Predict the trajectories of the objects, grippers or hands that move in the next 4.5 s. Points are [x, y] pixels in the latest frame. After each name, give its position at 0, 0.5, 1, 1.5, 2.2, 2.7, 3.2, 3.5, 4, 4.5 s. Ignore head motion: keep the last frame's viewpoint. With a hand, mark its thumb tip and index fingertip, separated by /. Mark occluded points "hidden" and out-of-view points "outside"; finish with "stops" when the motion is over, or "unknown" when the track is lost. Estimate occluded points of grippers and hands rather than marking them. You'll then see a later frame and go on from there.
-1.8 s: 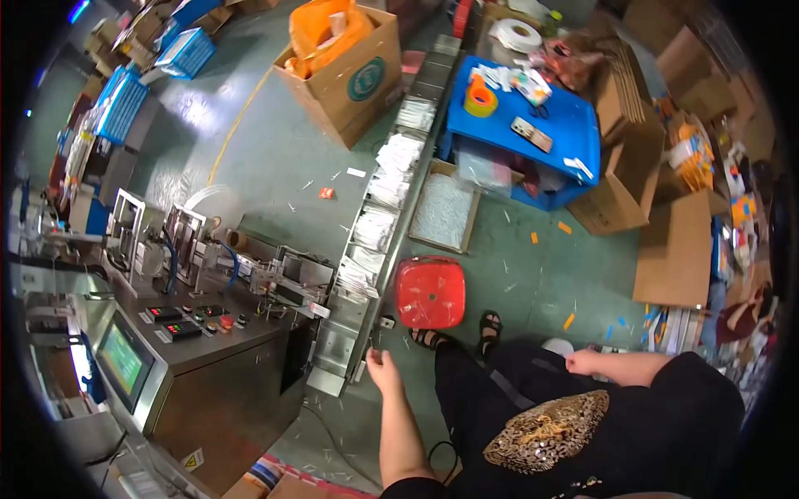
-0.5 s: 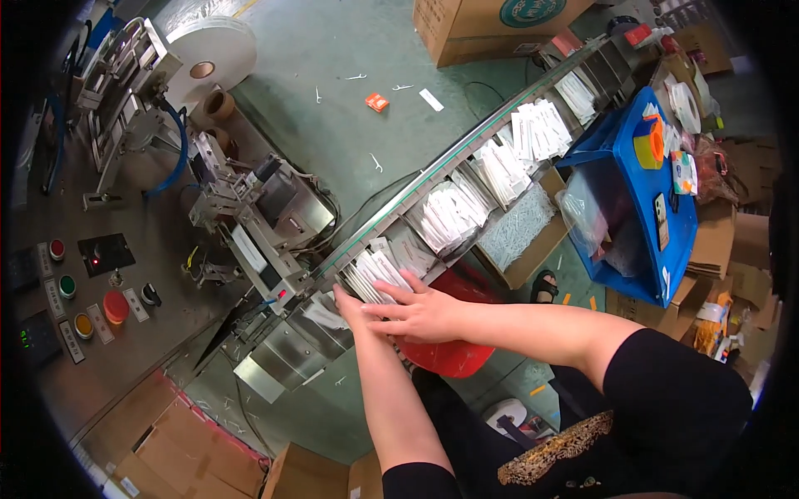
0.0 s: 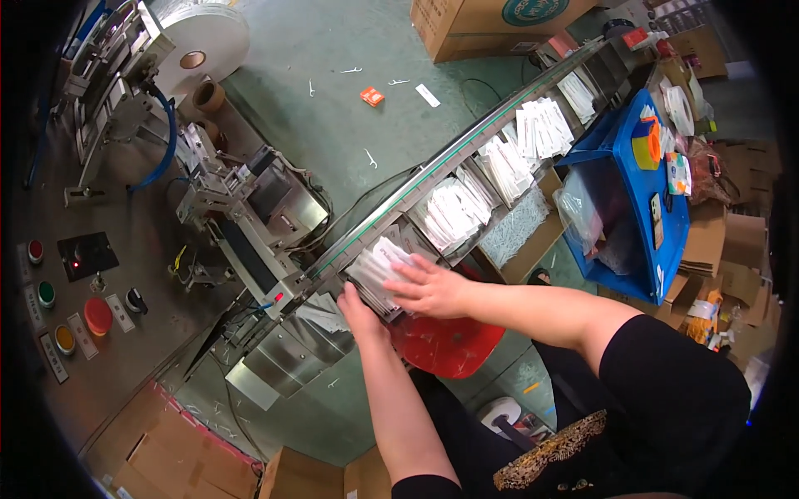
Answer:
red plastic stool: [449, 334] [449, 334] [450, 321] [489, 352] [508, 347] [521, 334] stops
clear zip bag: hidden hidden hidden hidden [553, 221] [563, 222] [617, 258] [574, 305] [620, 318] [595, 292]
bunch of white paper packets: [382, 271] [392, 262] [388, 254] [404, 262] stops
left hand: [349, 283]/[355, 274] [390, 276]/[358, 278] [389, 262]/[340, 264] [471, 341]/[449, 315] [561, 235]/[555, 227] [571, 217]/[575, 208] [602, 259]/[599, 257] [574, 308]/[566, 282] [638, 278]/[631, 270] [599, 285]/[590, 285]
right hand: [419, 305]/[401, 300] [444, 333]/[428, 320] [482, 325]/[468, 311] [503, 357]/[497, 321] [505, 323]/[502, 304] [527, 348]/[525, 342] [555, 234]/[556, 230] [614, 263]/[605, 244] [626, 328]/[619, 318] [608, 309]/[609, 280]

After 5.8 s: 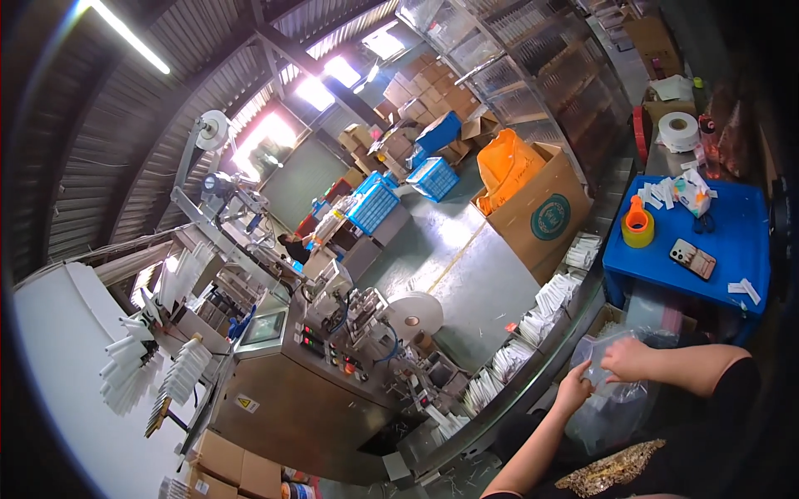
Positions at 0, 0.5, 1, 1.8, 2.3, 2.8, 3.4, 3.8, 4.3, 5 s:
clear zip bag: [609, 397] [615, 392] [639, 356] [598, 356] [589, 349] [570, 354] [569, 354] [569, 353] [591, 345] [599, 337]
bunch of white paper packets: [482, 392] [482, 392] [482, 392] [482, 392] [482, 392] [482, 401] [479, 400] [482, 401] [514, 357] [620, 371]
left hand: [588, 379]/[594, 365] [560, 389]/[566, 381] [629, 378]/[625, 333] [595, 368]/[587, 347] [598, 362]/[583, 343] [575, 366]/[567, 343] [574, 365]/[567, 342] [574, 364]/[567, 342] [589, 366]/[585, 351] [605, 374]/[593, 351]
right hand: [612, 381]/[611, 366] [638, 369]/[642, 367] [605, 364]/[599, 363] [612, 373]/[617, 374] [470, 397]/[490, 379] [472, 405]/[492, 375] [466, 414]/[484, 385] [475, 407]/[487, 382] [515, 356]/[517, 343] [618, 374]/[626, 360]

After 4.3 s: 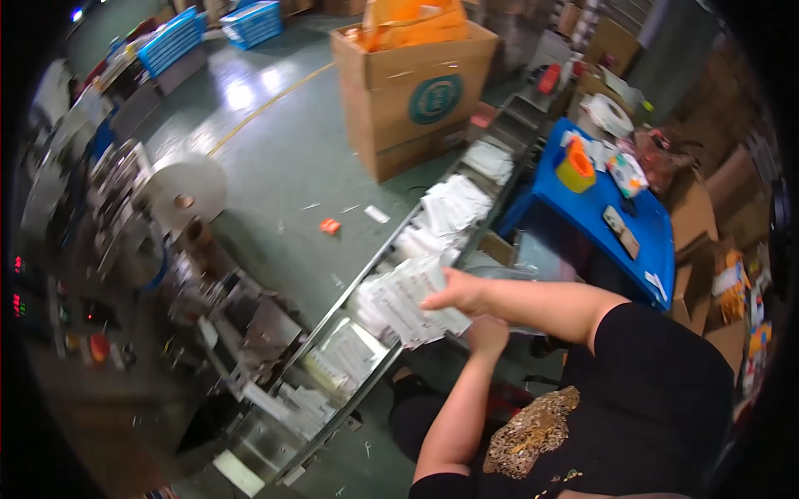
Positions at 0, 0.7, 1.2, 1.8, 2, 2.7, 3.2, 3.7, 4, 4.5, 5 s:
clear zip bag: [506, 289] [514, 281] [500, 285] [495, 290] [502, 292] [498, 300] [497, 302] [498, 301] [488, 320] [491, 289] [499, 283]
bunch of white paper packets: [412, 303] [486, 311] [472, 303] [473, 290] [471, 294] [460, 312] [461, 315] [466, 312] hidden hidden hidden
bunch of white paper packets: [346, 356] [346, 356] [346, 356] [346, 356] [346, 356] [337, 366] [321, 377] [320, 375] [413, 306] [475, 316] [478, 309]
left hand: [508, 319]/[492, 295] [536, 333]/[514, 300] [543, 342]/[523, 310] [530, 327]/[507, 296] [524, 317]/[508, 292] [527, 316]/[502, 283] [526, 317]/[503, 282] [530, 316]/[507, 284] [530, 318]/[509, 293] [529, 335]/[504, 302] [534, 334]/[509, 300]
right hand: [425, 307]/[408, 275] [487, 315]/[492, 299] [478, 302]/[486, 274] [538, 297]/[531, 284] [443, 328]/[417, 312] [329, 362]/[343, 331] [305, 384]/[321, 352] [316, 390]/[315, 357] [429, 311]/[400, 284] [480, 328]/[477, 314] [485, 311]/[478, 293]

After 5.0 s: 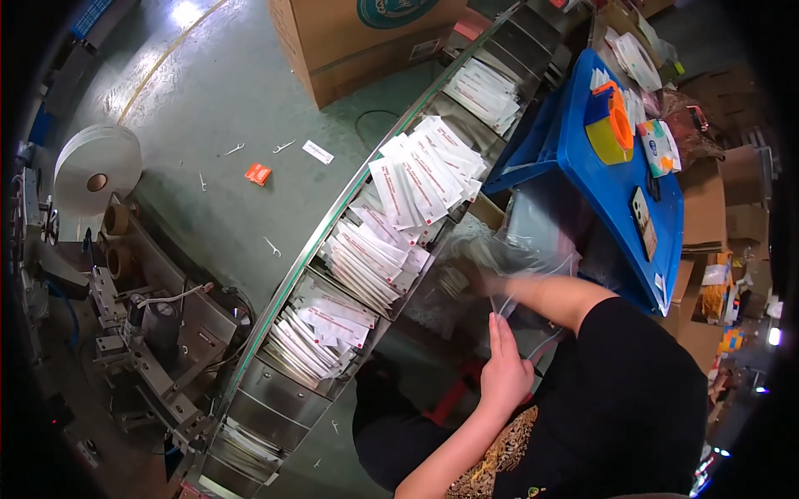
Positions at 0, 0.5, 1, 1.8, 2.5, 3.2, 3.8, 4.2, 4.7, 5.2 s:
clear zip bag: [487, 284] [520, 287] [513, 281] [516, 276] [506, 290] [504, 281] [493, 284] [496, 284] [493, 289] [500, 284]
bunch of white paper packets: [483, 95] [483, 95] [468, 108] [471, 98] [534, 214] [452, 270] [454, 279] [457, 277] hidden hidden
left hand: [524, 360]/[500, 315] [515, 348]/[489, 311] [513, 345]/[487, 308] [508, 339]/[480, 301] [494, 329]/[453, 298] [521, 352]/[495, 312] [523, 350]/[494, 309] [526, 351]/[500, 309] [527, 352]/[501, 308] [530, 351]/[508, 305]
right hand: [461, 283]/[453, 260] [515, 252]/[509, 244] [454, 103]/[468, 74] [472, 107]/[466, 61] [554, 226]/[545, 163] [441, 288]/[441, 279] [457, 305]/[456, 296] [469, 304]/[467, 295] [487, 297]/[484, 288] [469, 276]/[462, 271]

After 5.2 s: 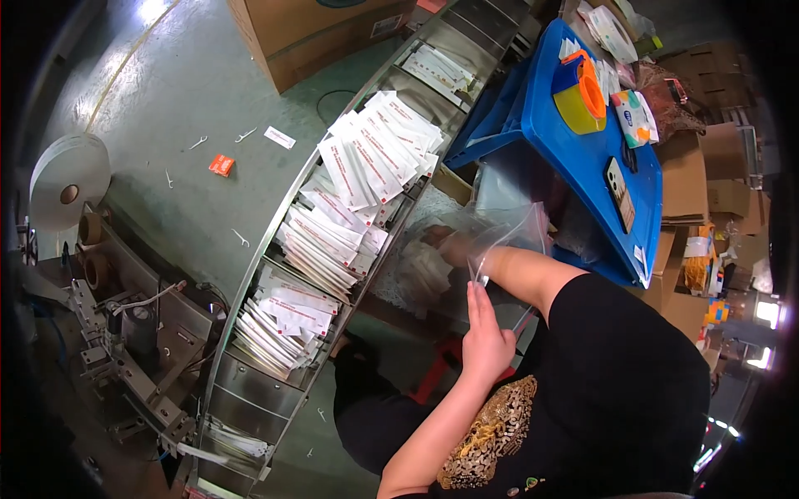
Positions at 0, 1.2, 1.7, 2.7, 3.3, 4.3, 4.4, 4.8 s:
clear zip bag: [464, 262] [461, 253] [454, 249] [466, 254] [470, 258] [508, 256] [457, 266] [486, 261]
left hand: [501, 330]/[474, 283] [500, 331]/[474, 287] [491, 325]/[463, 282] [465, 319]/[432, 281] [475, 334]/[442, 290] [482, 330]/[453, 285] [459, 337]/[424, 295] [485, 335]/[457, 293]
right hand: [437, 253]/[430, 248] [427, 301]/[414, 298] [433, 275]/[426, 274] [440, 239]/[439, 233] [438, 240]/[440, 237] [443, 235]/[442, 226] [415, 250]/[415, 243] [497, 282]/[492, 274]

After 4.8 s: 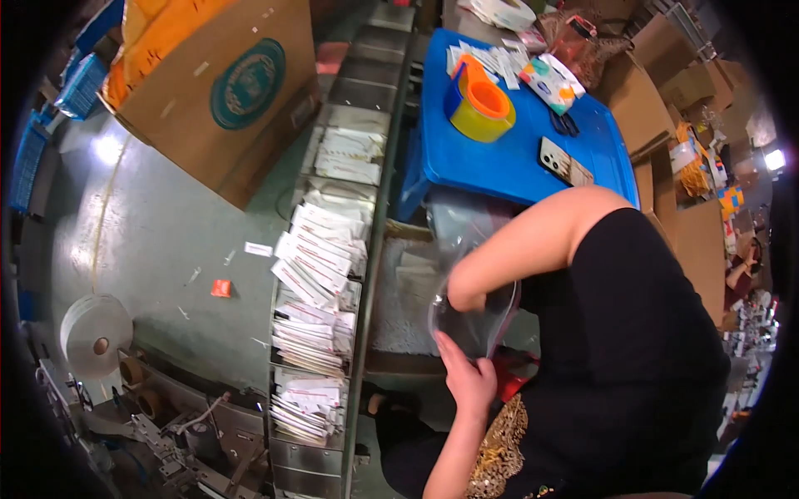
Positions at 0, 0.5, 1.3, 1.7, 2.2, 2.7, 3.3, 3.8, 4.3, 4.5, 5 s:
clear zip bag: [456, 297] [452, 297] [455, 296] [454, 294] [452, 311] stops
bunch of white paper packets: [351, 156] [345, 163] [341, 173] [335, 176] [297, 271] [306, 237] [317, 230] [317, 235] [315, 235] [317, 235] [319, 225]
right hand: [479, 307]/[475, 300] [327, 167]/[342, 137] [309, 176]/[333, 178] [320, 200]/[330, 178] [295, 289]/[283, 257] [316, 251]/[307, 222] [322, 247]/[313, 209] [316, 261]/[296, 190] [314, 259]/[315, 185] [314, 265]/[303, 196] [328, 233]/[307, 181]

